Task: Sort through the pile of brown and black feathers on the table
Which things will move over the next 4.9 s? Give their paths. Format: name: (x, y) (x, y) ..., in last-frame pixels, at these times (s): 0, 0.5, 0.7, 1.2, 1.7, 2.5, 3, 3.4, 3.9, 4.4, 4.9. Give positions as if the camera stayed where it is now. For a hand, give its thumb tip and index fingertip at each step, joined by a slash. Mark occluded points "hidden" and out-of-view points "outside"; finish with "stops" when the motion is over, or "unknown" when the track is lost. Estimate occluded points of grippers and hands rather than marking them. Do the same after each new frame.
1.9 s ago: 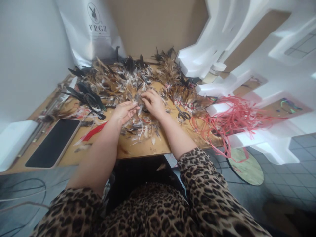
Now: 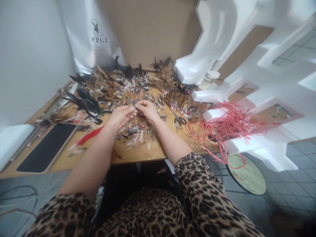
bunch of brown feathers: (131, 99) (131, 98) (131, 98) (130, 99) (124, 96) (126, 98) (126, 98) (126, 97) (127, 98) (127, 98) (122, 94)
long curved black feather: hidden hidden hidden (143, 105) (136, 108) (138, 105) (137, 106) (136, 108) (137, 105) hidden hidden
left hand: (135, 108)/(135, 109) (136, 109)/(135, 110) (136, 109)/(135, 111) (134, 110)/(134, 112) (128, 104)/(127, 106) (130, 107)/(130, 106) (130, 106)/(129, 105) (130, 106)/(129, 105) (130, 106)/(129, 105) (131, 107)/(130, 106) (123, 102)/(123, 100)
right hand: (134, 104)/(137, 106) (134, 103)/(138, 107) (135, 104)/(139, 107) (151, 93)/(152, 96) (141, 109)/(142, 110) (138, 103)/(139, 106) (140, 109)/(139, 111) (137, 114)/(139, 115) (139, 102)/(140, 104) (134, 105)/(135, 108) (135, 104)/(136, 108)

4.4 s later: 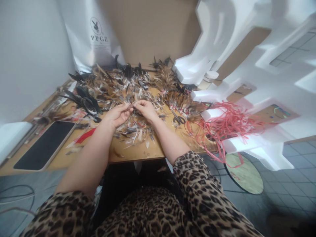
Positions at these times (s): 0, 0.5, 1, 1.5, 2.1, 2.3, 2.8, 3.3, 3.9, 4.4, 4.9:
bunch of brown feathers: (126, 97) (121, 92) (123, 93) (128, 96) (129, 97) (129, 97) (128, 97) (126, 96) (129, 97) (130, 98) (130, 99)
long curved black feather: hidden hidden hidden hidden hidden hidden (139, 106) (140, 106) (139, 106) (138, 101) (138, 95)
left hand: (130, 105)/(129, 104) (122, 100)/(123, 98) (124, 102)/(125, 100) (132, 105)/(131, 107) (133, 107)/(133, 109) (134, 107)/(134, 109) (134, 107)/(133, 109) (131, 105)/(132, 107) (133, 107)/(133, 108) (135, 108)/(136, 109) (137, 110)/(136, 111)
right hand: (134, 104)/(134, 106) (135, 103)/(135, 106) (132, 103)/(134, 105) (136, 101)/(140, 106) (134, 102)/(137, 105) (134, 103)/(137, 105) (142, 101)/(143, 103) (145, 111)/(148, 112) (142, 101)/(143, 103) (136, 105)/(139, 107) (136, 105)/(139, 107)

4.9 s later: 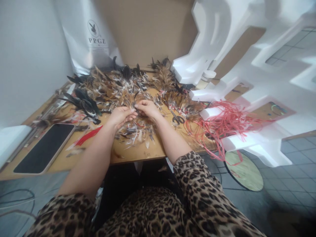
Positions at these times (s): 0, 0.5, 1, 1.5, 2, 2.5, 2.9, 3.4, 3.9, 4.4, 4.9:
bunch of brown feathers: (129, 100) (128, 100) (127, 99) (128, 99) (128, 98) (127, 97) (129, 99) (129, 98) (131, 98) (123, 97) (122, 96)
long curved black feather: (136, 96) (139, 107) (140, 106) (139, 107) hidden hidden hidden (136, 95) (140, 99) hidden hidden
left hand: (136, 111)/(135, 112) (134, 110)/(134, 112) (133, 109)/(133, 111) (133, 109)/(134, 110) (133, 107)/(134, 108) (132, 107)/(132, 107) (134, 110)/(134, 111) (136, 110)/(136, 111) (134, 110)/(134, 114) (131, 105)/(130, 108) (130, 104)/(129, 108)
right hand: (135, 105)/(138, 107) (142, 105)/(142, 106) (159, 104)/(158, 105) (140, 101)/(142, 102) (133, 105)/(138, 107) (133, 104)/(135, 107) (132, 105)/(136, 107) (133, 106)/(136, 108) (134, 107)/(136, 107) (133, 106)/(132, 105) (127, 111)/(127, 112)

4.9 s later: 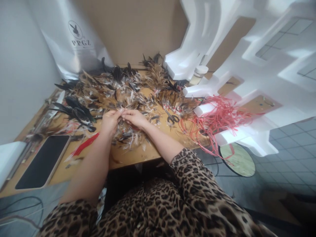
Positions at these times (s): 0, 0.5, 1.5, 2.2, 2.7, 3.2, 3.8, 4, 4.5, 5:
bunch of brown feathers: (114, 103) (114, 102) (118, 103) (119, 102) (111, 99) (119, 101) (116, 101) (116, 102) (120, 105) (121, 106)
left hand: (123, 110)/(123, 113) (123, 109)/(123, 113) (123, 110)/(122, 112) (124, 111)/(122, 113) (115, 106)/(115, 108) (124, 109)/(122, 112) (123, 109)/(119, 113) (122, 109)/(117, 113) (127, 114)/(127, 115) (129, 115)/(129, 117)
right hand: (121, 117)/(121, 118) (121, 117)/(119, 118) (139, 106)/(139, 108) (134, 112)/(136, 112) (127, 109)/(130, 113) (127, 109)/(129, 110) (124, 113)/(127, 109) (123, 113)/(125, 110) (130, 108)/(132, 108) (132, 108)/(134, 109)

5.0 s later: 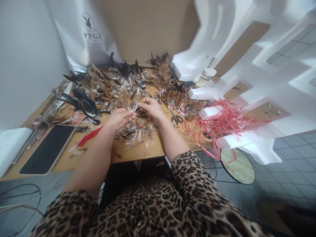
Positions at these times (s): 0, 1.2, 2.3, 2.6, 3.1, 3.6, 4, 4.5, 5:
bunch of brown feathers: (127, 101) (128, 101) (120, 97) (118, 97) (118, 97) (118, 97) (118, 98) stops
long curved black feather: hidden (134, 97) (133, 111) (135, 110) stops
left hand: (134, 111)/(134, 113) (136, 112)/(134, 114) (128, 106)/(128, 108) (126, 105)/(126, 107) (126, 104)/(126, 106) (126, 104)/(126, 106) (125, 103)/(125, 105) (125, 104)/(126, 106) (128, 105)/(128, 108)
right hand: (138, 104)/(140, 105) (133, 107)/(136, 108) (135, 113)/(135, 113) (140, 120)/(140, 120) (141, 117)/(141, 118) (142, 117)/(141, 118) (142, 114)/(144, 116) (143, 114)/(143, 114) (152, 126)/(150, 126)

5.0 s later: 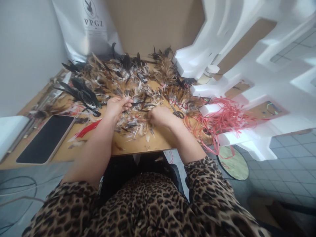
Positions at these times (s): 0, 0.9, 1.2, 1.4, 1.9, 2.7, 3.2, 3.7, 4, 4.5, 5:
bunch of brown feathers: (122, 90) (127, 90) (127, 91) (124, 90) (120, 90) (119, 89) (126, 93) (123, 92) (110, 84) (56, 84) hidden
long curved black feather: (138, 103) (137, 103) (136, 103) (136, 102) (135, 104) (152, 89) (144, 89) (139, 91) (128, 80) (84, 84) hidden
left hand: (130, 98)/(129, 101) (132, 100)/(132, 102) (133, 101)/(132, 103) (130, 99)/(129, 101) (126, 96)/(127, 98) (125, 97)/(126, 98) (133, 102)/(133, 102) (133, 101)/(132, 101) (119, 93)/(119, 93) (76, 85)/(81, 83) unknown
right hand: (153, 120)/(151, 120) (132, 95)/(132, 97) (132, 97)/(132, 98) (136, 91)/(135, 92) (141, 104)/(138, 102) (155, 86)/(156, 89) (149, 87)/(149, 89) (144, 88)/(144, 91) (141, 93)/(140, 93) (136, 105)/(137, 106) (138, 100)/(139, 99)

